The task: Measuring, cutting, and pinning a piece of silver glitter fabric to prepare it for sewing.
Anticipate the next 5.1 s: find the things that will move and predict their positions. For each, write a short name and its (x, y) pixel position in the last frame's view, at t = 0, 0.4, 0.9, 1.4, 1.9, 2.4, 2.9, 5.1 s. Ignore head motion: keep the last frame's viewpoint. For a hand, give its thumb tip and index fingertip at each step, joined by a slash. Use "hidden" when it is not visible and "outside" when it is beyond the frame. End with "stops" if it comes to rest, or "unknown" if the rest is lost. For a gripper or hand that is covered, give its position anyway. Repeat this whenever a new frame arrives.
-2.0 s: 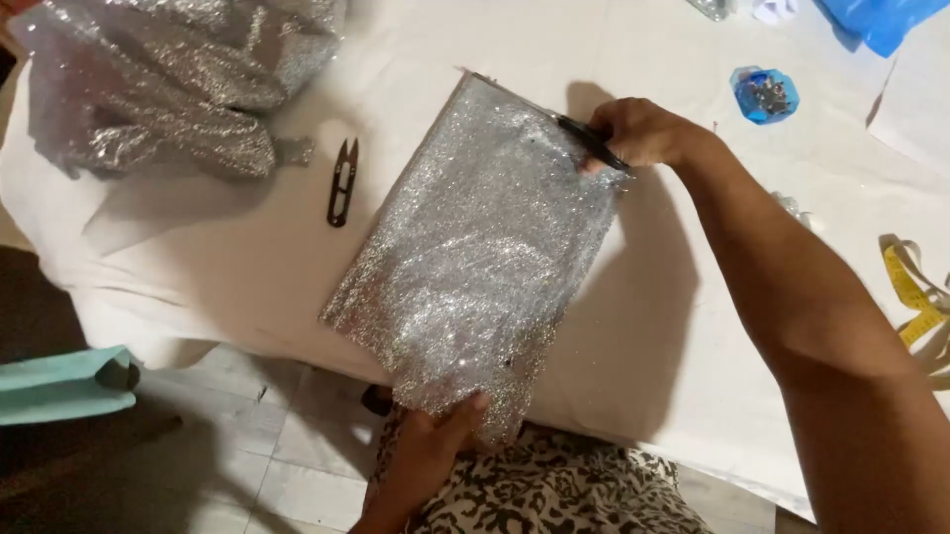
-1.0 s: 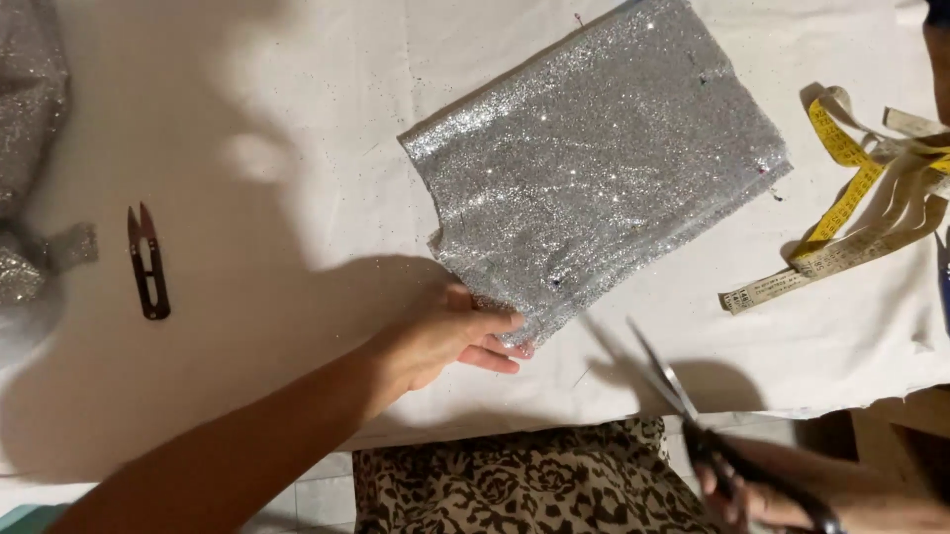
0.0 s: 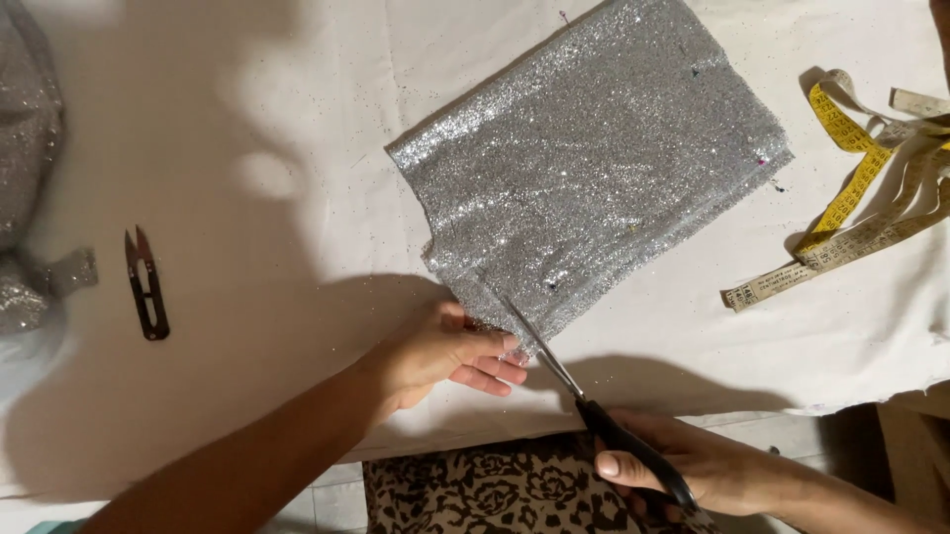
folded silver glitter fabric panel: (582, 171) (591, 166) (596, 165) stops
large black-handled scissors: (591, 412) (587, 408) (590, 404) (586, 396) (589, 396) (589, 400) (584, 393) (575, 368)
left hand: (519, 341)/(502, 335) (515, 340)/(522, 353) (517, 342)/(524, 351) (518, 341)/(524, 343) (519, 340)/(524, 350) (519, 343)/(522, 350) (520, 344)/(522, 351) (489, 290)/(482, 304)
right hand: (604, 463)/(591, 466) (597, 464)/(566, 460) (611, 461)/(568, 456) (597, 450)/(587, 462) (602, 450)/(567, 453) (606, 459)/(599, 468) (597, 448)/(602, 463) (694, 377)/(677, 410)

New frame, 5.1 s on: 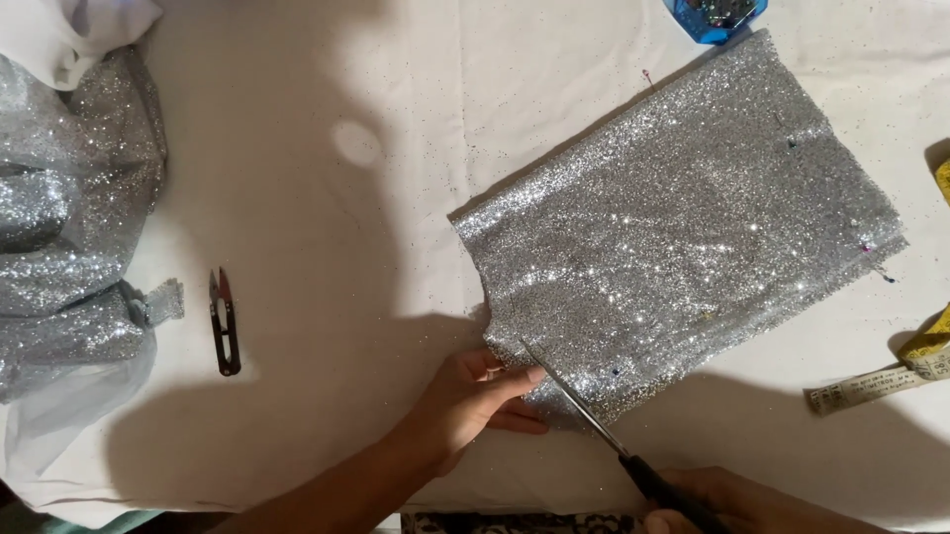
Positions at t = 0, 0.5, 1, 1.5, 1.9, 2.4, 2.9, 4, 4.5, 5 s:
large black-handled scissors: (629, 461) (620, 452) (611, 444) (592, 430) (593, 424) (577, 409) (582, 395) (566, 380) (600, 433) (556, 522)
silver glitter fabric offcut strip: hidden hidden hidden hidden hidden hidden hidden hidden (495, 442) (294, 291)
left hand: (545, 369)/(536, 377) (540, 374)/(531, 385) (538, 374)/(538, 385) (540, 382)/(539, 387) (541, 382)/(534, 395) (541, 385)/(534, 398) (541, 385)/(514, 408) (539, 395)/(545, 402) (498, 434)/(503, 438) (294, 283)/(272, 276)

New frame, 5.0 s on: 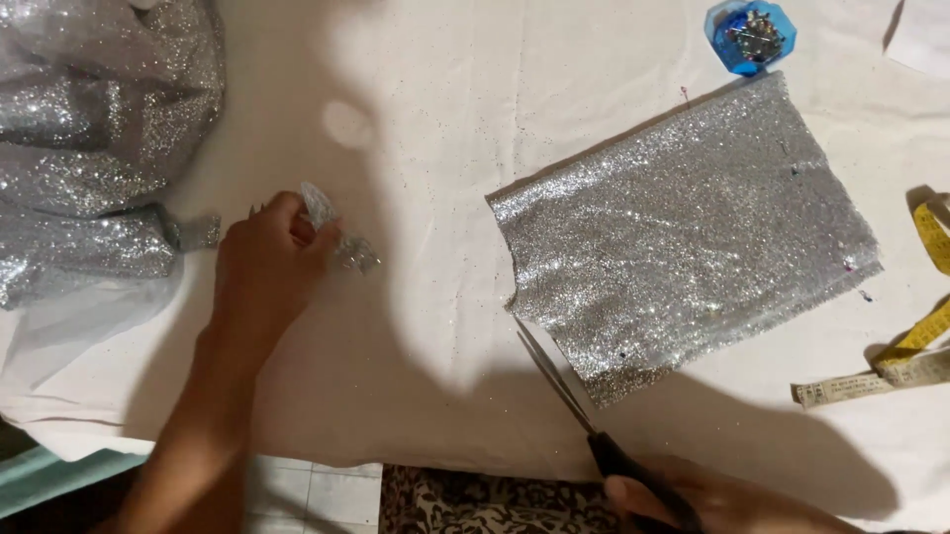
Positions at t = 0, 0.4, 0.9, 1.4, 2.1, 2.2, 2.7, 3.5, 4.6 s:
folded silver glitter fabric panel: (683, 245) (683, 245) (683, 245) (683, 245) (679, 252) (681, 252) (672, 256) (620, 206) (641, 245)
large black-handled scissors: (600, 442) (567, 428) (573, 429) (764, 446) (910, 378) stops
left hand: (342, 224)/(317, 217) (306, 247)/(272, 224) (305, 249)/(282, 232) (315, 249)/(294, 233) (541, 235)/(530, 202) (540, 244)/(527, 217) (571, 225)/(576, 206) (571, 378)/(587, 373) (495, 426)/(485, 392)
right hand: (609, 480)/(605, 499) (557, 460)/(584, 511) (562, 465)/(604, 506) (797, 502)/(756, 462) (880, 296)/(904, 270) (843, 237)/(848, 201) (702, 126)/(691, 115) (782, 241)/(781, 241) (612, 439)/(604, 422)

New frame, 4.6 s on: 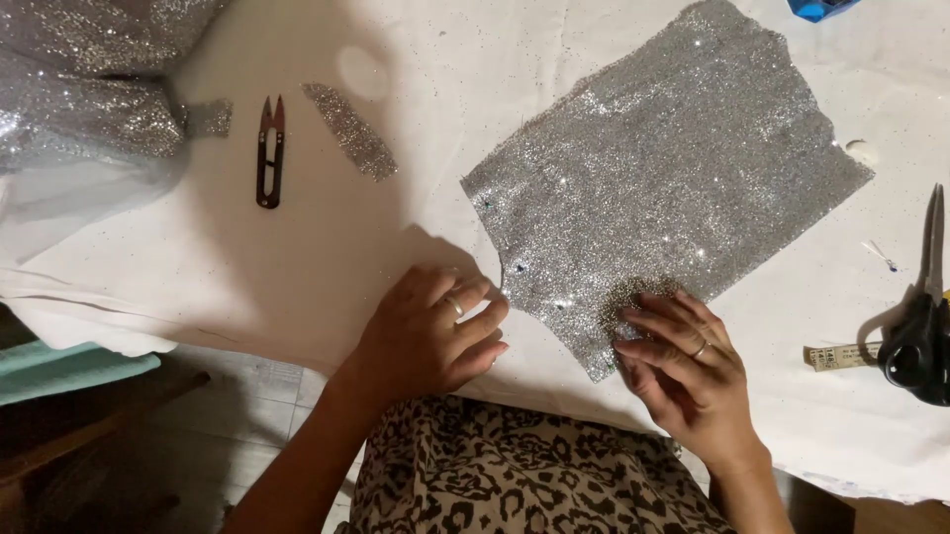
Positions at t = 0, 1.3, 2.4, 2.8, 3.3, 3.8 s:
right hand: (621, 364)/(617, 346) (616, 364)/(610, 346) (520, 322)/(537, 300) (527, 309)/(531, 302) (528, 307)/(534, 299) (537, 305)/(535, 300)

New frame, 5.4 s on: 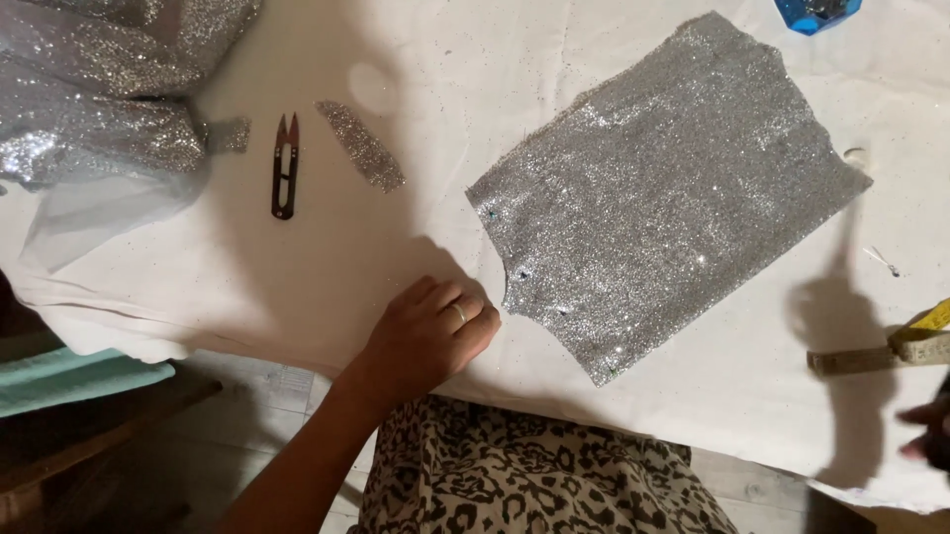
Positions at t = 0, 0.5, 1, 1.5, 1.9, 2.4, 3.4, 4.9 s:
large black-handled scissors: hidden (629, 437) (591, 400) (589, 378) (590, 373) (595, 375) (583, 369) (898, 346)
tiny silver fabric scrap: hidden hidden hidden hidden hidden hidden (510, 290) (393, 227)
left hand: (478, 297)/(475, 322) (501, 301)/(485, 320) (511, 303)/(510, 305) (515, 297)/(518, 307) (518, 298)/(518, 308) (520, 297)/(521, 305) (522, 301)/(522, 307) (356, 295)/(369, 263)

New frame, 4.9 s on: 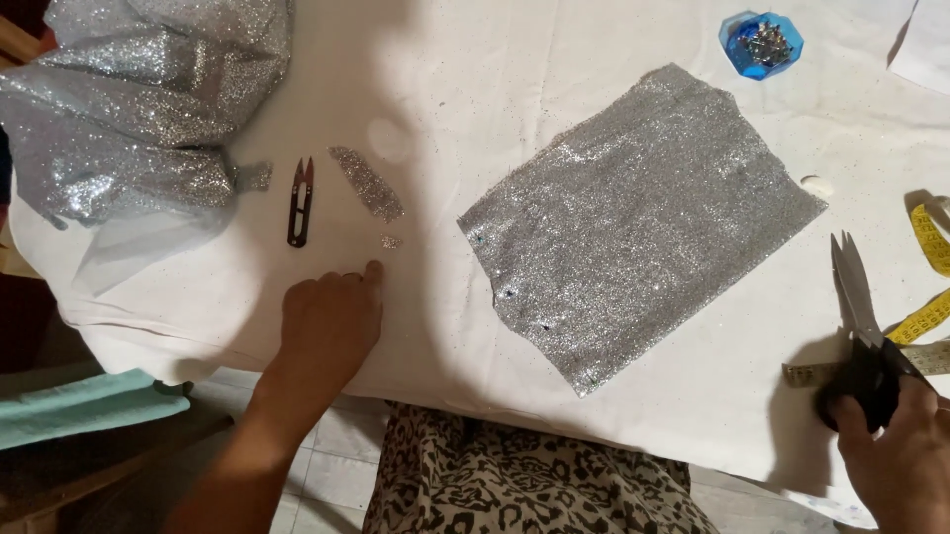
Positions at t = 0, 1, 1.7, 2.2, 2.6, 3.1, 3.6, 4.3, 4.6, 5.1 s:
folded silver glitter fabric panel: (638, 227) (649, 196) (642, 186) (649, 201) (643, 206) (640, 203) (634, 204) stops
left hand: (356, 303)/(368, 275) (510, 298)/(521, 253) (602, 153)/(593, 129) (599, 150)/(608, 144) (598, 153)/(612, 141) (622, 134)/(625, 131) (622, 136)/(625, 133) (624, 122)/(622, 129) (630, 124)/(620, 132) (630, 129)/(621, 134)
right hand: (846, 402)/(896, 383) (656, 291)/(647, 274) (764, 171)/(736, 166) (648, 160)/(622, 106) (650, 157)/(634, 144) (657, 138)/(636, 125) (646, 134)/(630, 116) (637, 140)/(625, 117) stops

